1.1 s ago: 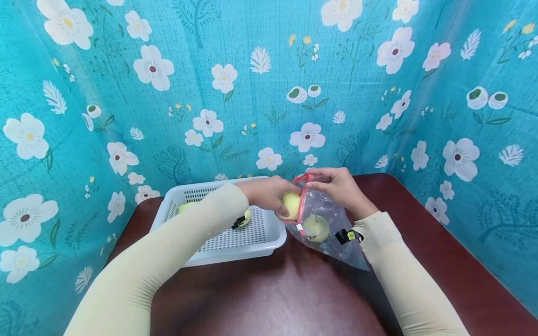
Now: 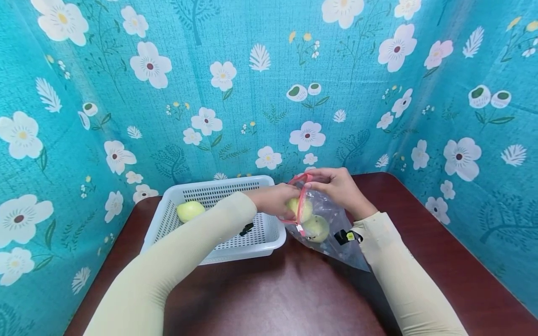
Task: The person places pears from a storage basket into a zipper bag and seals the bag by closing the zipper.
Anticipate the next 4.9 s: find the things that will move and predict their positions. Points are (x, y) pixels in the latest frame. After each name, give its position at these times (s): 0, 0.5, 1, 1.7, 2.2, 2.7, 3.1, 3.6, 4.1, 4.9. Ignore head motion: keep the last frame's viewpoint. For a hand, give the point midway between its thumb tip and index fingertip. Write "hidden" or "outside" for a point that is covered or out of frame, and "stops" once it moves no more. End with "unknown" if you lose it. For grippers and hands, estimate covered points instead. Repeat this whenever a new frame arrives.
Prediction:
yellow-green pear: (300, 208) (305, 208) (311, 204) (313, 218) (316, 220) (326, 221) (333, 221) stops
yellow-green pear: (316, 229) (316, 229) (319, 229) (331, 238) (332, 239) (337, 243) stops
left hand: (306, 212) (311, 211) (317, 205) (321, 201) (320, 204) (327, 205) (314, 215) (305, 212) (284, 207) (254, 205)

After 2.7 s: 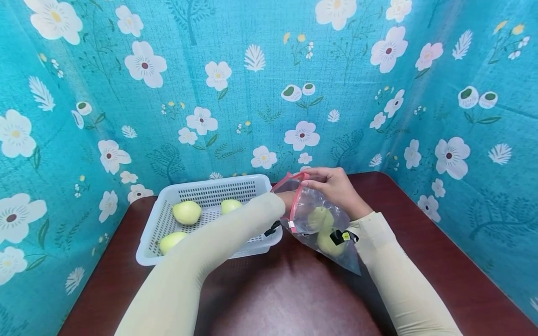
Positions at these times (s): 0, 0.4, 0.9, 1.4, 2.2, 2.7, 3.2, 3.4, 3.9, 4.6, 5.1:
left hand: (322, 204) (309, 213) (300, 211) (279, 205) (250, 204) (240, 199) (236, 203) (243, 203) (244, 213) (245, 213) (253, 200)

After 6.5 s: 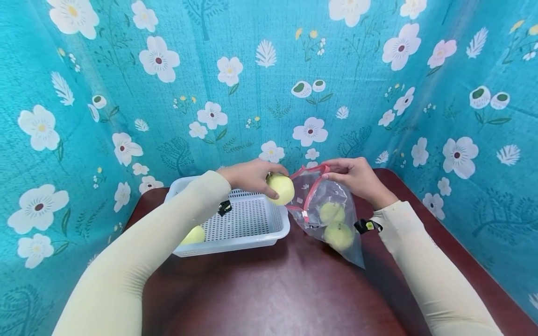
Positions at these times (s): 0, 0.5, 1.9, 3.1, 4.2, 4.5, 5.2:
yellow-green pear: (281, 189) (291, 192) (317, 198) (320, 201) (318, 214) stops
left hand: (288, 188) (298, 192) (320, 198) (331, 195) (322, 202) (314, 203) (277, 189)

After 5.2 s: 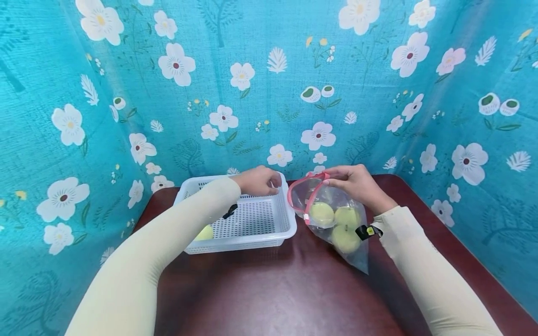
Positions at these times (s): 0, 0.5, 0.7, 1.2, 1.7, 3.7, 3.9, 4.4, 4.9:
yellow-green pear: (203, 233) (203, 233) (203, 233) (203, 233) (203, 233) (204, 231) (209, 230) (213, 229) (215, 228)
left hand: (285, 190) (263, 194) (255, 197) (238, 206) (222, 216) (211, 234) (214, 230) (218, 232) (220, 232)

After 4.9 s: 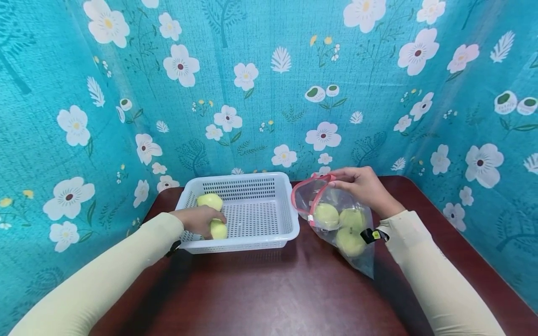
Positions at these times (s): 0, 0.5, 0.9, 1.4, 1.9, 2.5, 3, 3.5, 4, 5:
yellow-green pear: (216, 229) (215, 228) (217, 225) (220, 216) (227, 212) (251, 203) (275, 197) (291, 198) (298, 194) (322, 200)
left hand: (223, 233) (223, 232) (224, 227) (228, 218) (235, 214) (259, 205) (280, 198) (297, 200) (306, 195) (327, 203)

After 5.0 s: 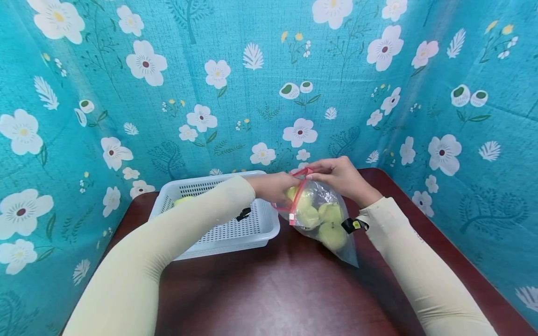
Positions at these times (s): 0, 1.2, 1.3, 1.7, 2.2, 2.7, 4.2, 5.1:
yellow-green pear: (299, 197) (316, 196) (315, 196) (313, 198) (312, 199) (312, 204) stops
left hand: (305, 199) (317, 193) (315, 194) (315, 194) (313, 199) (310, 200) (292, 192) (250, 195)

